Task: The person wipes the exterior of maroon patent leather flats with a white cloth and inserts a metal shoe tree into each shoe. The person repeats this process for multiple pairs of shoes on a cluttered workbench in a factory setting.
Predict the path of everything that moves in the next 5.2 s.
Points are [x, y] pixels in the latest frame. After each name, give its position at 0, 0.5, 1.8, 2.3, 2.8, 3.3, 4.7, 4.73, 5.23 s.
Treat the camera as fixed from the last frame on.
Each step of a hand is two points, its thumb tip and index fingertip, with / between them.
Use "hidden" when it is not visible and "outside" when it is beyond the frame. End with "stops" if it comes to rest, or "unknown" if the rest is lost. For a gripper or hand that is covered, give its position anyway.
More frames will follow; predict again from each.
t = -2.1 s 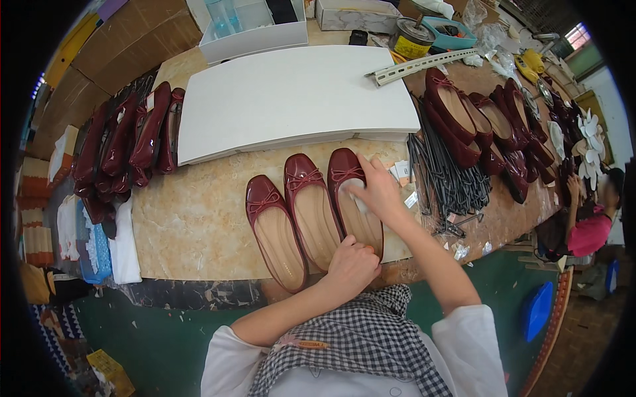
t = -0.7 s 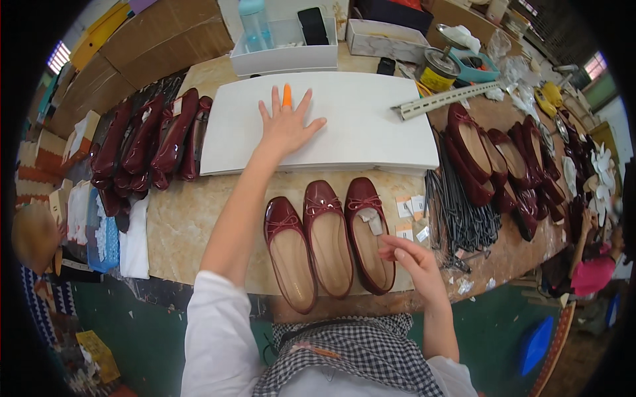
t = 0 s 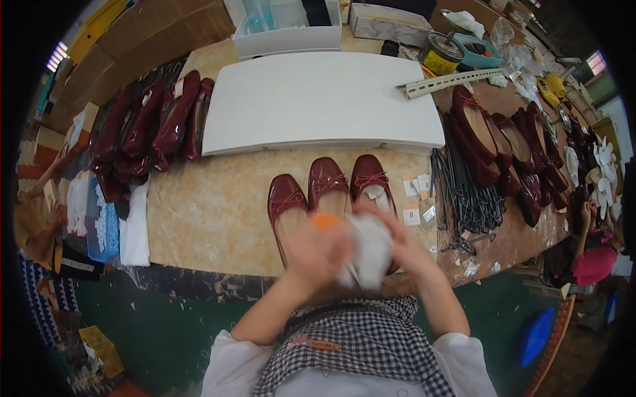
maroon patent flat with bow: [289, 218] [289, 218] [289, 218] [285, 217] [297, 231] [293, 230] [303, 196] [306, 197] [236, 216]
maroon patent flat with bow: [329, 198] [328, 219] [333, 203] stops
white tissue paper: [364, 250] [334, 220] [328, 190] stops
white tissue paper: [323, 97] [323, 97] [379, 264] [296, 247] [289, 213] [283, 213] [311, 169] [312, 172] hidden
thin dark shoe tree rod: hidden hidden hidden hidden hidden [431, 162] [313, 201] [314, 201] [227, 224]
left hand: [351, 240]/[346, 225] [365, 282]/[350, 275] [356, 251]/[356, 240] [331, 275]/[321, 268] [336, 284]/[322, 280] [274, 244]/[262, 219] [278, 224]/[306, 204] [277, 224]/[305, 206] [308, 224]/[285, 196]
right hand: [368, 253]/[369, 209] [341, 218]/[332, 202] [366, 233]/[361, 212] [304, 231]/[296, 214] [290, 213]/[292, 185] [434, 169]/[437, 160] [325, 236]/[329, 207] [324, 237]/[329, 208] [445, 191]/[452, 194]

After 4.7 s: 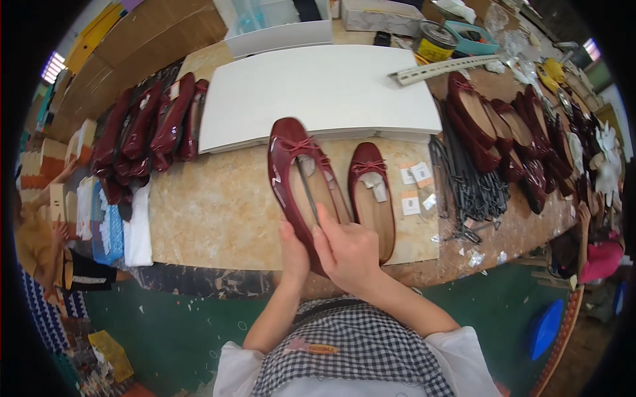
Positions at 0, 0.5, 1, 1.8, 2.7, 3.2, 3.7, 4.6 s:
maroon patent flat with bow: [300, 191] [234, 214] [234, 214] [234, 214] [234, 214] [234, 214] [234, 214] [225, 223]
maroon patent flat with bow: [335, 194] [335, 194] [312, 183] [291, 214] [268, 215] [268, 215] [268, 215] [268, 198]
maroon patent flat with bow: [372, 201] [372, 201] [372, 201] [372, 201] [349, 202] [334, 190] [306, 187] [280, 239]
white tissue paper: [373, 184] [373, 184] [373, 184] [373, 184] [356, 179] [337, 169] [312, 166] hidden
white tissue paper: [321, 182] [321, 182] [312, 153] hidden hidden hidden hidden hidden
thin dark shoe tree rod: [309, 195] [225, 221] [225, 221] [225, 221] [225, 221] [225, 221] [225, 221] [216, 237]
thin dark shoe tree rod: hidden [445, 168] [361, 192] [302, 220] [272, 223] [272, 223] [272, 223] [273, 207]
thin dark shoe tree rod: hidden hidden hidden hidden [451, 170] [429, 187] [328, 192] [281, 243]
left hand: [272, 218]/[301, 199] [304, 217]/[281, 191] [296, 202]/[312, 191] [279, 225]/[269, 205] [320, 208]/[347, 209] [317, 210]/[322, 192] [288, 205]/[297, 182] [265, 233]/[262, 212]
right hand: [316, 228]/[320, 198] [443, 178]/[452, 180] [381, 227]/[380, 200] [406, 198]/[404, 187] [451, 174]/[458, 177] [418, 193]/[418, 185] [355, 232]/[343, 210] [391, 222]/[382, 207]

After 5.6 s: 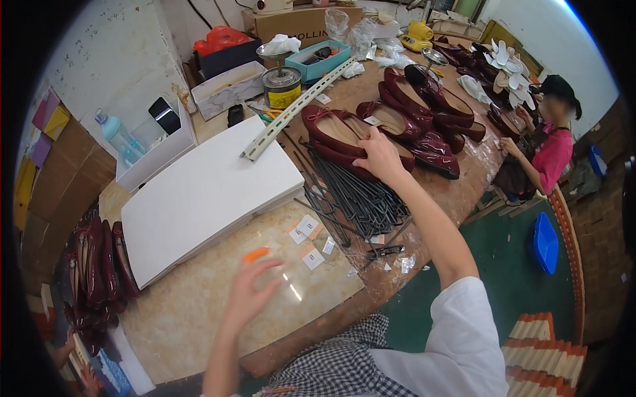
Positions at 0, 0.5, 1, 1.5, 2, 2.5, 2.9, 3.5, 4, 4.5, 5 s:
maroon patent flat with bow: [340, 131] [219, 295] [192, 351] [222, 320] stops
maroon patent flat with bow: [353, 159] [243, 280] [229, 308] [227, 292] [227, 292] [262, 278] [266, 275] stops
white tissue paper: hidden hidden [188, 208] [193, 202] [304, 323] [288, 281] [271, 258] [264, 259] [257, 261] stops
white tissue paper: hidden hidden hidden hidden [198, 200] [198, 200] [198, 200] [220, 240] [243, 318] [235, 285] [229, 287]
left hand: [274, 280]/[274, 260] [226, 313]/[200, 292] [197, 364]/[186, 349] [191, 202]/[179, 185] [283, 324]/[277, 315] [322, 315]/[311, 318] [326, 320]/[310, 323] [253, 263]/[245, 260] [222, 290]/[219, 271] [296, 319]/[289, 324] [203, 214]/[188, 207]
right hand: [355, 163]/[359, 145] [270, 337]/[266, 326] [290, 291]/[281, 273] [317, 288]/[307, 265] [290, 293]/[283, 279] [290, 275]/[273, 257] [267, 256]/[260, 229] [296, 261]/[295, 234] [250, 312]/[226, 279] [243, 293]/[230, 277] [258, 278]/[244, 260]

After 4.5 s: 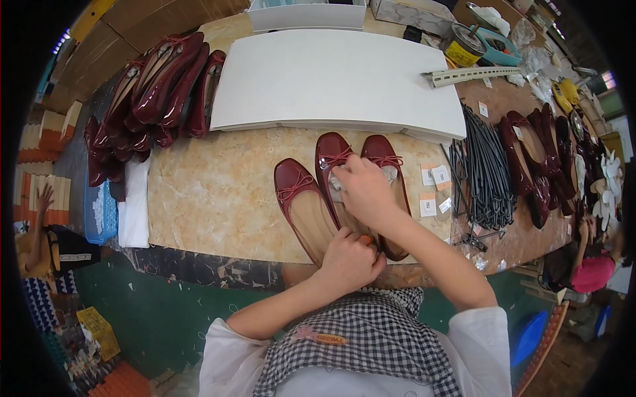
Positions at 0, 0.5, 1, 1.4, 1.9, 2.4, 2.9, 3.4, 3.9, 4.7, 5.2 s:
maroon patent flat with bow: [306, 212] [306, 212] [306, 212] [306, 212] [314, 200] [310, 208] [312, 221] stops
maroon patent flat with bow: [339, 194] [351, 191] stops
white tissue paper: [338, 79] [341, 77] [440, 213] [372, 251] [345, 232] [321, 215] [299, 200] stops
left hand: [377, 254]/[364, 254] [359, 94]/[344, 77] [424, 232]/[422, 225] [351, 209]/[359, 191] [359, 242]/[342, 244] [360, 242]/[341, 244] [272, 284]/[275, 281] [300, 261]/[302, 265] [297, 264]/[298, 268] [281, 276]/[281, 279] [272, 272]/[272, 273]
right hand: [338, 196]/[335, 172] [375, 193]/[376, 166] [439, 206]/[416, 195] [375, 252]/[380, 212] [305, 182]/[305, 178] [296, 175]/[293, 150] [429, 282]/[415, 273] [415, 248]/[408, 240] [414, 264]/[413, 260] [365, 258]/[371, 252] [404, 284]/[408, 278]

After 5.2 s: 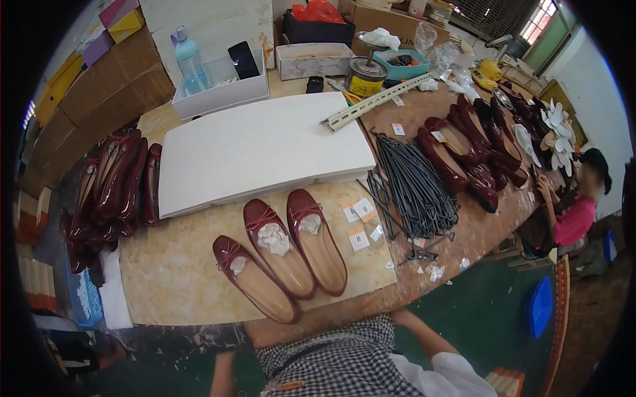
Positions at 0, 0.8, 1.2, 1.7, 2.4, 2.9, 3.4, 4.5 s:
maroon patent flat with bow: [256, 279] [240, 278] [254, 239] [252, 239] [251, 252] [213, 274] stops
maroon patent flat with bow: [279, 249] [279, 249] [279, 249] [279, 249] [279, 249] [288, 244] [272, 240] [244, 271]
white tissue paper: [238, 265] [226, 253] [244, 215] [245, 215] [248, 226] hidden hidden hidden
thin dark shoe tree rod: hidden hidden hidden [273, 241] [256, 252] [208, 281] stops
thin dark shoe tree rod: hidden hidden hidden hidden hidden [407, 202] [370, 221] [241, 273]
left hand: [251, 336]/[252, 337] [227, 287]/[247, 272] [243, 256]/[258, 242] [237, 259]/[248, 241] [235, 277]/[258, 260] [275, 270]/[261, 248] [254, 258]/[273, 246] [283, 269]/[265, 243]
right hand: [382, 317]/[384, 310] [409, 208]/[409, 205] [403, 200]/[403, 186] [297, 271]/[281, 252] [272, 281]/[269, 263] [408, 209]/[416, 210] [371, 233]/[370, 220] [407, 225]/[413, 225]

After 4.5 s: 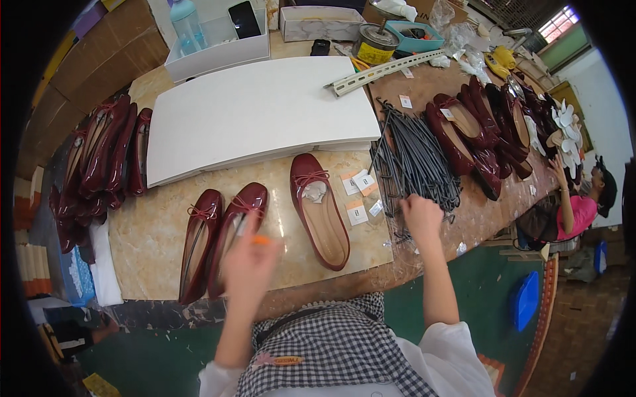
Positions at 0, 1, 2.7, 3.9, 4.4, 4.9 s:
maroon patent flat with bow: [319, 211] [266, 215] hidden hidden hidden hidden
maroon patent flat with bow: [449, 139] [449, 139] [455, 142] [248, 235] [239, 236] [231, 231]
maroon patent flat with bow: hidden hidden hidden [496, 131] [275, 230] [275, 230]
maroon patent flat with label: [460, 121] [460, 121] [460, 121] [460, 121] [449, 143] [329, 217]
white tissue paper: [315, 192] [260, 190] hidden hidden hidden hidden
thin dark shoe tree rod: [405, 196] [281, 208] hidden hidden hidden hidden
left hand: [269, 242]/[251, 214] [256, 241]/[257, 214] unknown
right hand: [403, 198]/[408, 198] [300, 235]/[294, 214] [461, 166]/[466, 159] [476, 144]/[481, 143] [447, 150]/[456, 144] [326, 274]/[325, 266]

